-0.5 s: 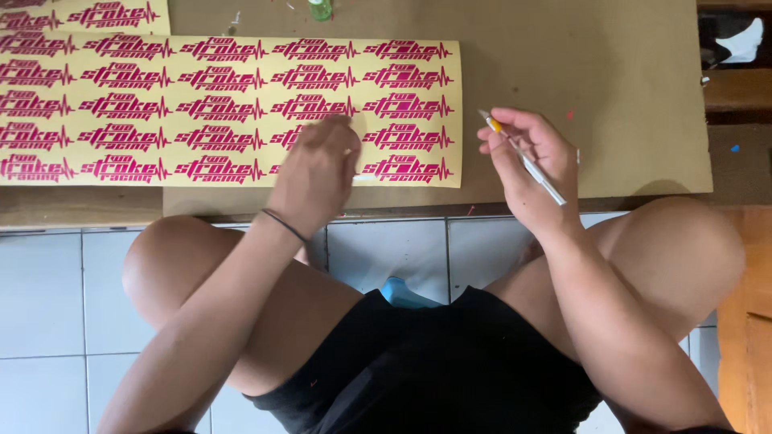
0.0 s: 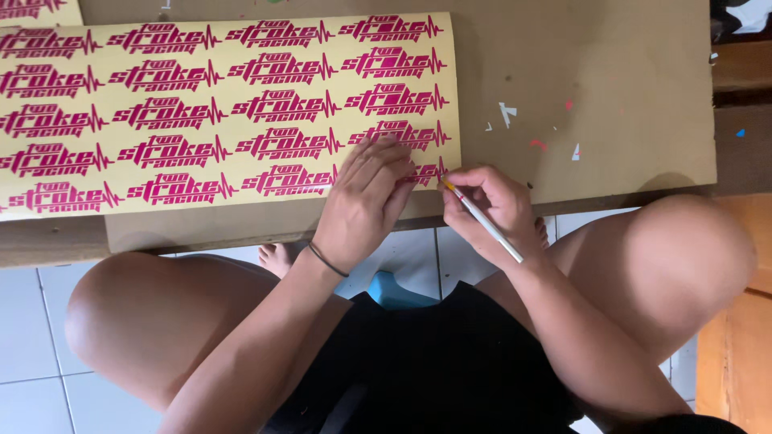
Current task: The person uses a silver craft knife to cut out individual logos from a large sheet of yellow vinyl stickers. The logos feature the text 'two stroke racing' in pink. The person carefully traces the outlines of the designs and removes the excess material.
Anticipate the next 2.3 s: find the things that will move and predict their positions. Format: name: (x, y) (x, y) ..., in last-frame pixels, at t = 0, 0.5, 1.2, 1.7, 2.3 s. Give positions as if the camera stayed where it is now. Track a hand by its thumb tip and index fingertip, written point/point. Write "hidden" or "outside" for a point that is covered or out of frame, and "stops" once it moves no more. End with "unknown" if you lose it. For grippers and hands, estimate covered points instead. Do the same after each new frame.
silver craft knife: (482, 219) (466, 217) (457, 216) (456, 205) (442, 209)
large yellow sticker sheet with pink logos: (229, 115) (263, 121) (267, 122) (289, 126) (289, 134)
left hand: (415, 181)/(411, 170) (410, 178)/(409, 167) (407, 176)/(410, 171) (395, 160)/(396, 160) (395, 178)/(392, 169)
right hand: (443, 200)/(451, 182) (435, 187)/(440, 188) (426, 186)/(430, 184) (424, 184)/(426, 176) (409, 185)/(411, 184)

